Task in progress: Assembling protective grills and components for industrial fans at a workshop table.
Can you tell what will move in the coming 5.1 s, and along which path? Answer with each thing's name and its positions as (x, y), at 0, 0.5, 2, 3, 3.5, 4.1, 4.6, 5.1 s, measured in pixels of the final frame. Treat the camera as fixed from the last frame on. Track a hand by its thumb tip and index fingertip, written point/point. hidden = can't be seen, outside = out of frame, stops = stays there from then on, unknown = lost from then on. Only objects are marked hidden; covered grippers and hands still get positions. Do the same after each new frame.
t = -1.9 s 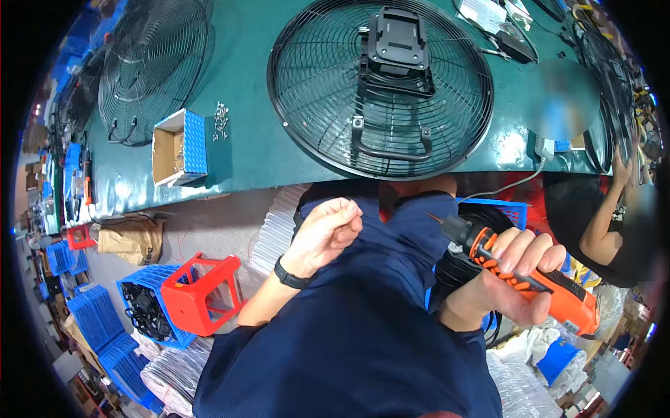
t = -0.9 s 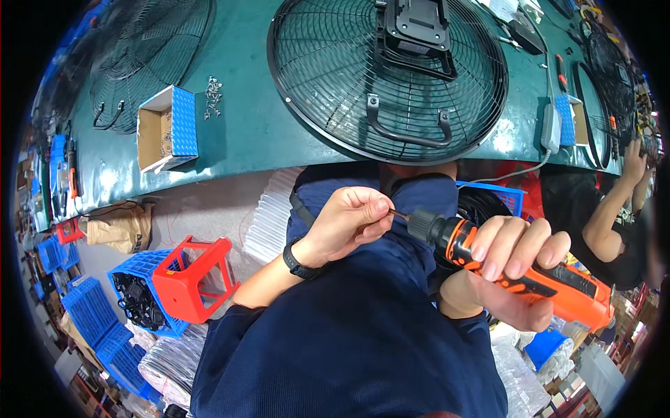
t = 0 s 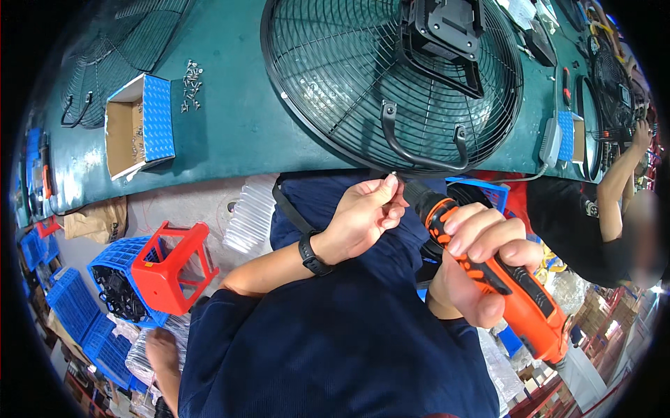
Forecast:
orange electric screwdriver: (494, 274) (485, 234) (571, 174) (548, 276) (551, 269) (556, 229) (513, 143) (480, 224)
black fan grill with rim and handle: (396, 71) (396, 71) (397, 71) (404, 68) (404, 68) (404, 68) (406, 62) (371, 64)
left hand: (390, 175)/(397, 196) (383, 185)/(393, 187) (261, 99)/(275, 74) (370, 207)/(375, 200) (365, 203)/(374, 197) (362, 192)/(373, 192) (244, 108)/(250, 105) (203, 49)/(211, 46)
right hand: (488, 321)/(515, 254) (473, 294)/(491, 220) (568, 151)/(568, 146) (551, 283)/(566, 263) (555, 288)/(568, 264) (559, 225)/(560, 199) (511, 138)/(502, 121) (462, 229)/(464, 211)

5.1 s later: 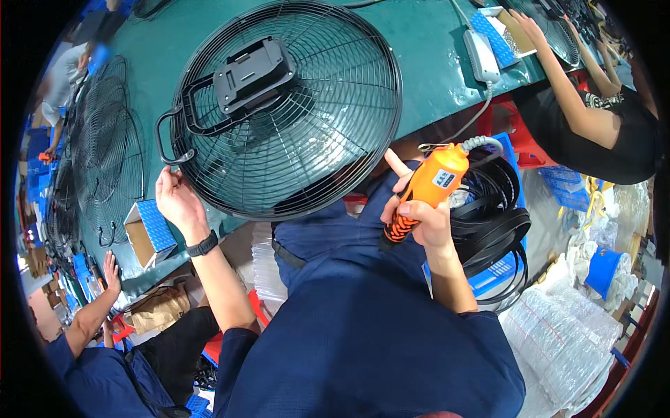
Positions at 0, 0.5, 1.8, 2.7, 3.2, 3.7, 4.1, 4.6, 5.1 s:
orange electric screwdriver: (426, 192) (435, 162) (447, 252) (437, 254) (425, 244) (419, 240) (411, 251) (376, 244) (332, 247)
black fan grill with rim and handle: (285, 110) (285, 108) (273, 127) (273, 127) (273, 127) (273, 135) (269, 141) (269, 146) (265, 146)
small silver screw: hidden hidden (360, 209) (365, 206) (365, 193) (351, 193) (351, 192) (351, 194) (347, 195)
left hand: (162, 173)/(166, 168) (183, 218)/(189, 214) (335, 214)/(346, 213) (338, 209)/(352, 208) (338, 197)/(353, 204) (320, 209)/(316, 192) (321, 206)/(315, 192) (332, 207)/(324, 197) (331, 208)/(321, 197)
right hand: (406, 208)/(401, 189) (418, 170)/(410, 150) (467, 288)/(478, 239) (458, 295)/(468, 247) (438, 288)/(451, 241) (432, 286)/(441, 236) (425, 297)/(435, 249) (390, 299)/(392, 238) (329, 286)/(326, 240)

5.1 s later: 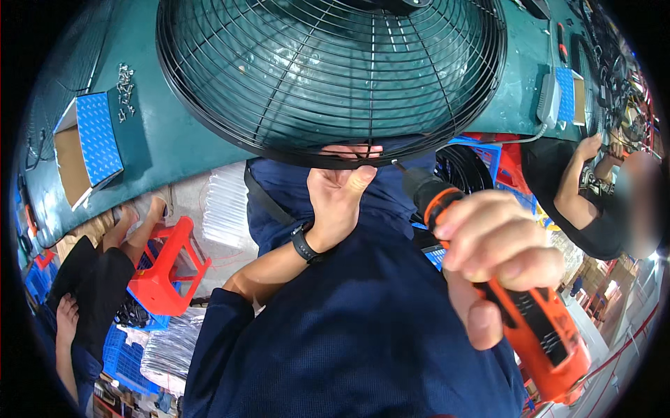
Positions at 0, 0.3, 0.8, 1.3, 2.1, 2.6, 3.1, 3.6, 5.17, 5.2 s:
orange electric screwdriver: (502, 282) (541, 231) (537, 284) (528, 279) (515, 296) (514, 291) (498, 301) (484, 302) (571, 224) (574, 227)
black fan grill with rim and handle: (335, 57) (339, 41) (382, 21) stops
small silver screw: hidden hidden hidden (364, 199) (382, 181) (376, 184) (379, 182) (391, 160) (384, 152) (384, 152)
left hand: (372, 171)/(358, 150) (323, 156)/(329, 140) (414, 200)/(425, 186) (358, 185)/(369, 182) (363, 177)/(372, 168) (363, 172)/(375, 181) (367, 170)/(382, 180) (379, 156)/(398, 165) (314, 160)/(324, 153) (304, 163)/(315, 155)
right hand: (471, 317)/(511, 278) (551, 258)/(573, 199) (538, 306)/(568, 273) (529, 305)/(556, 262) (517, 335)/(547, 292) (516, 330)/(547, 287) (486, 348)/(519, 309) (445, 331)/(496, 309) (586, 236)/(593, 198) (593, 236)/(599, 201)

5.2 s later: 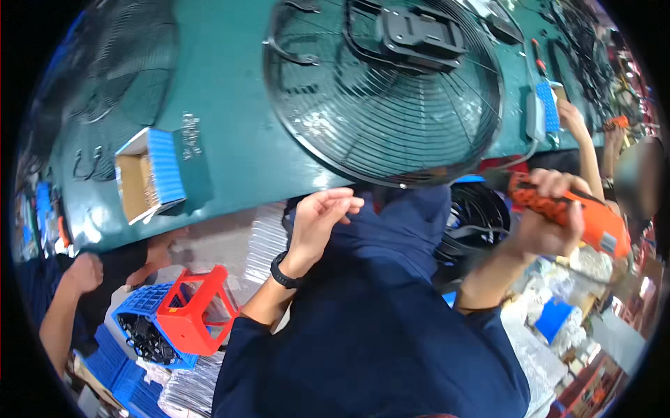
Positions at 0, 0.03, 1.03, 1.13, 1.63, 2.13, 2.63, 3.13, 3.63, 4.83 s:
orange electric screwdriver: (563, 211) (571, 216) (544, 154) (545, 154) (542, 153) (543, 163) (537, 165) (525, 183) (540, 214) (528, 274)
black fan grill with rim and handle: (384, 86) (384, 86) (384, 86) (384, 86) (384, 86) (384, 86) (384, 86) (379, 65) (395, 64) (383, 73)
left hand: (350, 198)/(358, 194) (342, 201)/(350, 195) (162, 147)/(159, 143) (153, 139)/(151, 139) (100, 58)/(99, 64) (124, 94)/(117, 102) (185, 88)/(181, 90) (231, 10)/(240, 20) (345, 143)/(352, 141) (406, 191)/(414, 199)
right hand: (579, 217)/(577, 183) (589, 217)/(587, 186) (533, 140)/(540, 135) (532, 140)/(539, 136) (530, 141)/(538, 137) (534, 148)/(537, 146) (527, 148)/(535, 145) (514, 157)/(533, 163) (536, 190)/(547, 186) (533, 299)/(554, 266)

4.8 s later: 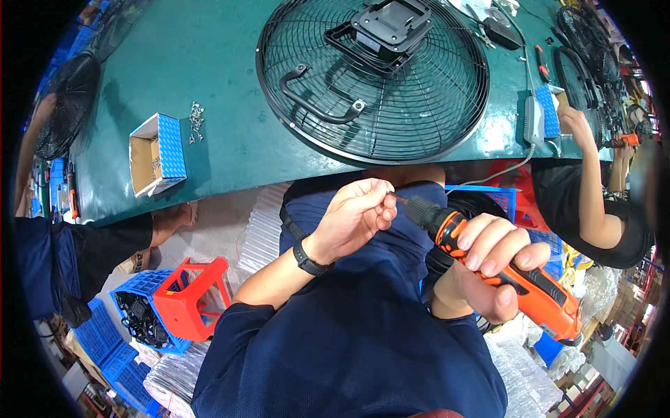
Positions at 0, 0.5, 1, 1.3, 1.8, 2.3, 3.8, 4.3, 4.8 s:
orange electric screwdriver: (497, 266) (504, 259) (504, 258) (497, 247) (493, 226) (499, 195) (480, 223) (482, 221) (492, 237)
small silver screw: (389, 192) (397, 192) (396, 191) (404, 177) (401, 169) (386, 141) hidden hidden hidden
left hand: (381, 184)/(389, 193) (387, 185)/(396, 196) (388, 186)/(398, 190) (395, 175)/(404, 181) (398, 172)/(405, 183) (383, 177)/(390, 176) outside outside outside
right hand: (503, 295)/(528, 258) (515, 287)/(537, 249) (513, 284)/(532, 241) (492, 267)/(516, 225) (487, 238)/(506, 196) (466, 190)/(494, 161) (435, 185)/(458, 181) (437, 195)/(464, 180) (451, 209)/(477, 195)

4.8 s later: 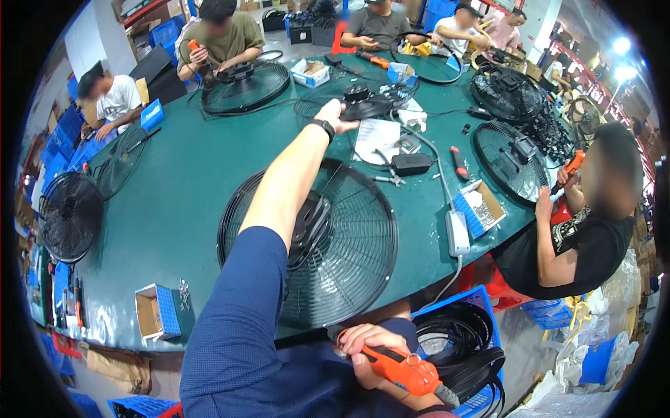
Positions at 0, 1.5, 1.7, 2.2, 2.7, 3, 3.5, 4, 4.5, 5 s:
orange electric screwdriver: (393, 365) (345, 375) (339, 380) (323, 373) (319, 366) (313, 379) (312, 340) (336, 344) (460, 332) (483, 277)
black fan grill with rim and handle: (308, 243) (308, 243) (301, 260) (301, 264) (300, 271) (296, 274) (290, 277) (281, 274) (281, 268) (281, 268)
left hand: (334, 104)/(339, 102) (284, 336)/(265, 323) (317, 343)/(302, 323) (322, 341)/(306, 318) (323, 342)/(309, 320) (322, 342)/(309, 321) (324, 341)/(312, 320) (324, 341)/(308, 320) (315, 333)/(300, 316) (286, 363)/(284, 350)
right hand: (352, 356)/(365, 342) (333, 374)/(339, 349) (327, 379)/(327, 356) (308, 370)/(313, 347) (316, 371)/(316, 345) (306, 386)/(308, 367) (303, 350)/(317, 322) (327, 354)/(337, 320) (483, 322)/(468, 308) (512, 271)/(493, 263)

